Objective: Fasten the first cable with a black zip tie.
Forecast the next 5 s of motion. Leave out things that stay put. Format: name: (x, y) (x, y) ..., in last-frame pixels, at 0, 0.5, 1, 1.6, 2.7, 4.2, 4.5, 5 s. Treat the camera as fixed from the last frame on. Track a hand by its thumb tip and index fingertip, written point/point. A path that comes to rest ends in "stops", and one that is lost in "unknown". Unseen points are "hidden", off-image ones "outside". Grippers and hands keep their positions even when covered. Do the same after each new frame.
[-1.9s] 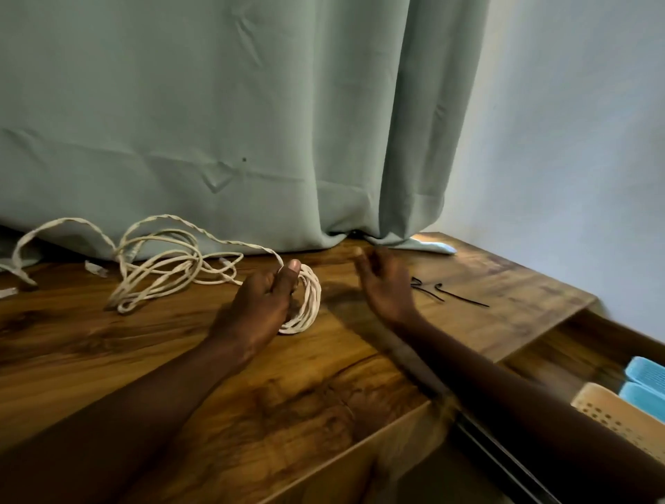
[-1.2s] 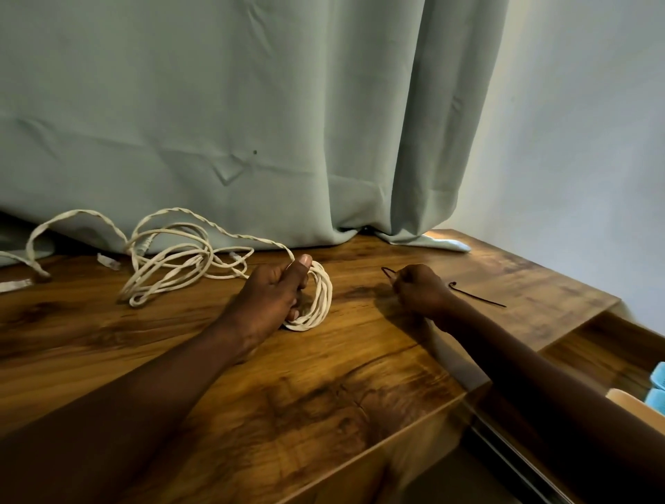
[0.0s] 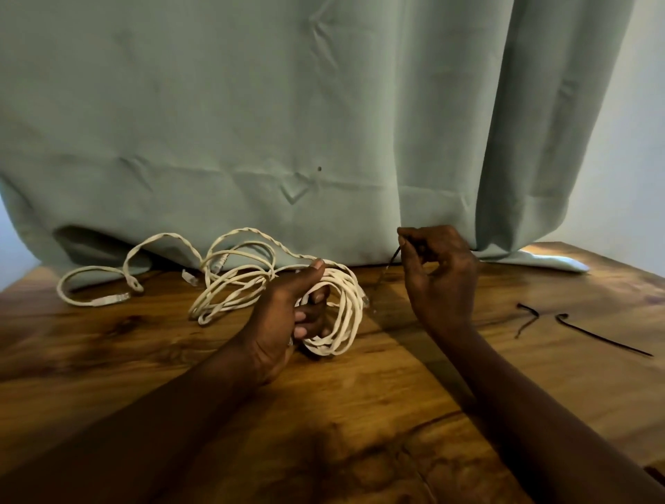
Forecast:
coiled white cable: (332, 310) (330, 317) (327, 325) (323, 321) (331, 327) (314, 326) (311, 327) (310, 322)
black zip tie: (393, 259) (388, 266) (380, 271) (383, 273) (384, 288) (318, 320) (315, 311) (318, 308)
left hand: (324, 260)/(319, 301) (320, 264)/(310, 305) (322, 270)/(309, 309) (317, 267)/(311, 308) (326, 274)/(333, 316) (317, 270)/(324, 297) (313, 269)/(326, 291) (312, 267)/(313, 289)
right hand: (406, 242)/(405, 229) (404, 247)/(401, 233) (395, 247)/(394, 235) (405, 250)/(403, 241) (394, 257)/(383, 234) (320, 326)/(324, 280) (313, 307)/(320, 285) (311, 322)/(319, 272)

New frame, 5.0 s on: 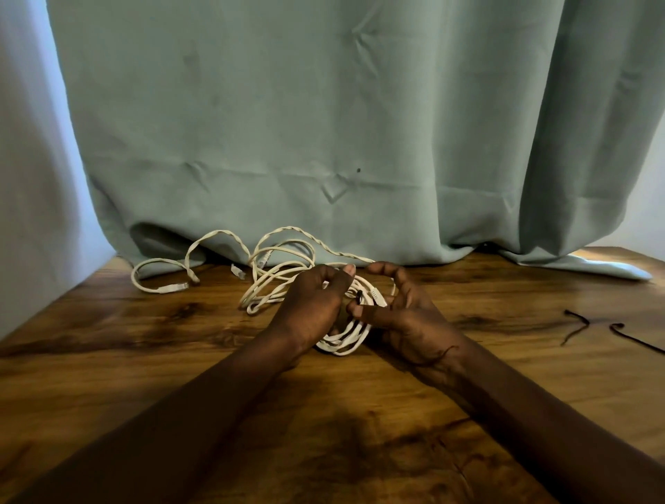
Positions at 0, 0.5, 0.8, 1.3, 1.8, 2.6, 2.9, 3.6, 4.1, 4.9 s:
coiled white cable: (349, 316) (353, 319) (353, 326) (358, 337) (358, 318) (391, 329) (382, 335) (378, 337) (376, 339) (364, 341)
black zip tie: (359, 301) (360, 294) (360, 295) (372, 306) (349, 267) (374, 264) (369, 264) (374, 268) (374, 268) (373, 274)
left hand: (352, 264)/(353, 285) (354, 264)/(360, 286) (361, 273)/(367, 289) (363, 261)/(373, 283) (372, 263)/(369, 288) (400, 274)/(404, 294) (390, 270)/(400, 307) (381, 272)/(386, 303) (380, 270)/(388, 303) (380, 277)/(387, 308)
right hand: (351, 316)/(359, 269) (361, 280)/(373, 282) (365, 277)/(369, 281) (379, 280)/(374, 273) (406, 251)/(389, 282) (375, 315)/(361, 321) (384, 292)/(373, 272) (385, 274)/(378, 261) (386, 274)/(376, 261) (383, 278)/(376, 245)

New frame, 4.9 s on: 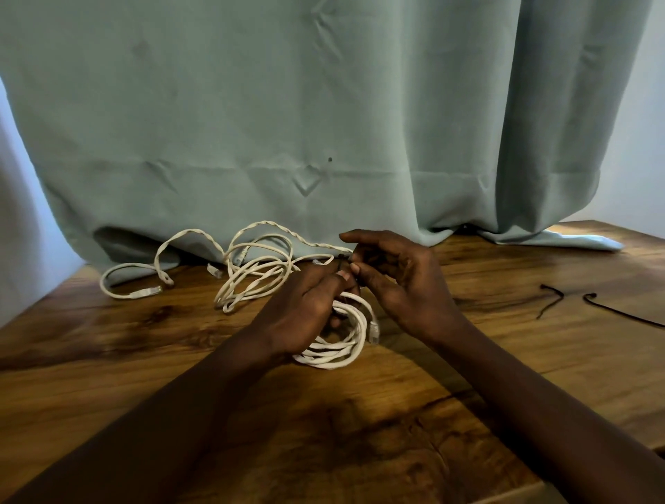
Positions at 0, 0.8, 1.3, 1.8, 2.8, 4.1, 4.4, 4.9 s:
coiled white cable: (338, 329) (339, 323) (336, 322) (344, 324) (348, 339) (347, 339) (328, 304) (317, 289)
black zip tie: (344, 262) (345, 267) (346, 270) (366, 279) (383, 275) (374, 272) (314, 221) (281, 210)
left hand: (350, 264)/(360, 295) (346, 268)/(341, 282) (350, 275)/(339, 287) (358, 257)/(366, 274) (377, 304)/(388, 260) (375, 292)/(369, 288) (335, 251)/(328, 254) (309, 238)/(300, 242)
right hand: (356, 266)/(346, 233) (350, 270)/(345, 257) (351, 265)/(348, 262) (399, 234)/(399, 240) (396, 233)/(398, 239) (396, 241)/(393, 247) (355, 259)/(357, 246) (350, 267)/(345, 266)

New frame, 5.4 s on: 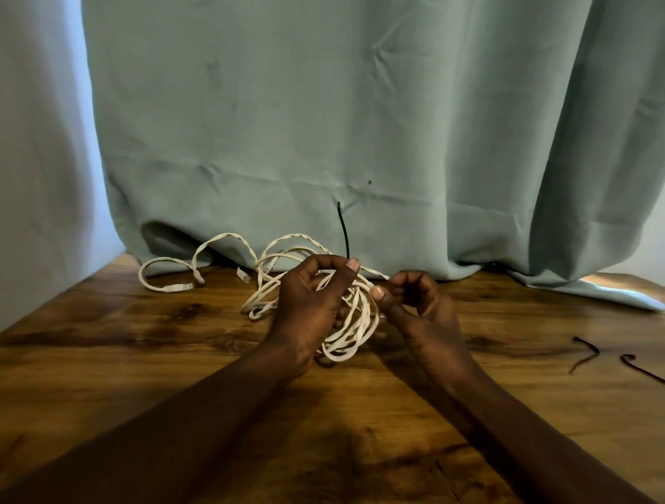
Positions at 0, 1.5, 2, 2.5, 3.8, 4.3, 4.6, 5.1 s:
coiled white cable: (348, 316) (376, 315) (374, 323) (378, 332) (386, 337) (383, 340) (385, 339) (374, 345)
black zip tie: (344, 233) (375, 263) (364, 272) (375, 278) (385, 289) (369, 284) (376, 289) (344, 278)
left hand: (353, 262)/(350, 267) (377, 303)/(374, 260) (368, 317)/(390, 292) (376, 315)/(380, 280) (385, 301)/(390, 287) (373, 295)/(378, 306) (377, 284)/(381, 269) (330, 236)/(332, 234)
right hand: (378, 293)/(385, 284) (384, 288)/(373, 278) (381, 293)/(375, 296) (386, 277)/(365, 289) (394, 283)/(379, 293) (381, 283)/(368, 288) (377, 283)/(369, 295) (358, 305)/(361, 314)

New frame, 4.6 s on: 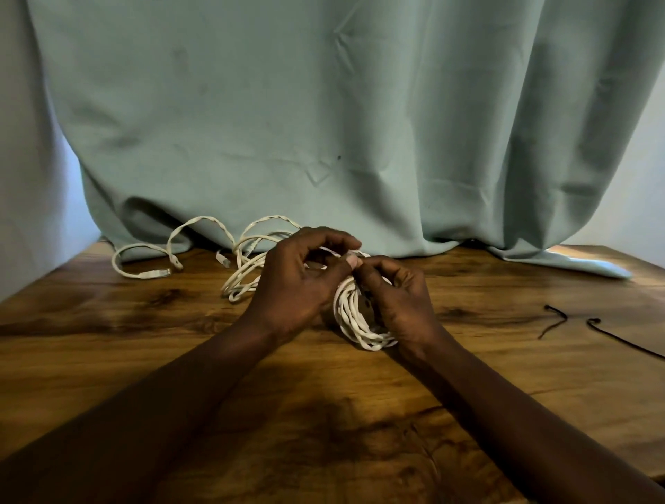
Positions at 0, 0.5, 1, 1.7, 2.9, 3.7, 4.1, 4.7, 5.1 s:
coiled white cable: (362, 313) (351, 319) (362, 317) (350, 322) (350, 302) (350, 309) (348, 311) (361, 299) (358, 302)
black zip tie: (352, 265) (320, 255) (345, 227) (341, 235) (342, 261) (346, 292) (341, 283) (363, 268) (350, 267)
left hand: (353, 260)/(356, 245) (304, 214)/(306, 212) (347, 252)/(323, 206) (336, 260)/(331, 271) (335, 244)/(338, 240) (355, 288)/(343, 255) (352, 292)/(343, 267) (339, 295)/(346, 278) (327, 266)/(333, 260)
right hand: (352, 259)/(346, 271) (334, 282)/(338, 290) (351, 278)/(356, 286) (342, 285)/(345, 296) (343, 276)/(343, 260) (348, 295)/(340, 265) (344, 308)/(341, 269) (348, 286)/(350, 264) (346, 287)/(342, 266)

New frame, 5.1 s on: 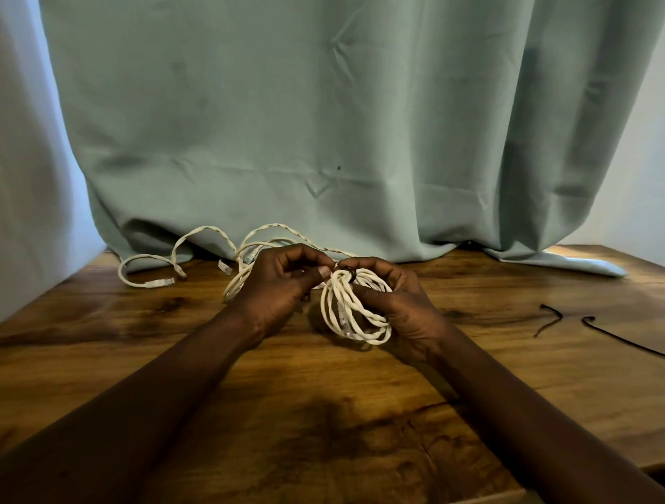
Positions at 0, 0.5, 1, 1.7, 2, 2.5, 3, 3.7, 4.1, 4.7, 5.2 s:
coiled white cable: (355, 306) (363, 315) (362, 317) (359, 317) (353, 314) (351, 308) (353, 314) (361, 314) (370, 318) (353, 309) (362, 311)
black zip tie: (347, 272) (339, 278) (346, 283) (350, 291) (335, 288) (333, 283) (338, 293) (341, 295) (345, 299) (337, 286) (344, 283)
left hand: (325, 271)/(331, 265) (325, 269)/(331, 266) (339, 276)/(342, 266) (344, 301)/(344, 290) (343, 301)/(343, 279) (341, 293)/(345, 272) (344, 306)/(342, 293) (353, 311)/(346, 295) (358, 323)/(365, 293) (351, 296)/(348, 283) (344, 285)/(356, 273)
right hand: (343, 291)/(340, 271) (348, 282)/(347, 281) (351, 283)/(348, 285) (351, 283)/(347, 282) (363, 280)/(346, 274) (351, 309)/(342, 296) (344, 320)/(338, 304) (346, 309)/(348, 287) (353, 304)/(351, 276) (356, 272)/(355, 257) (350, 284)/(352, 273)

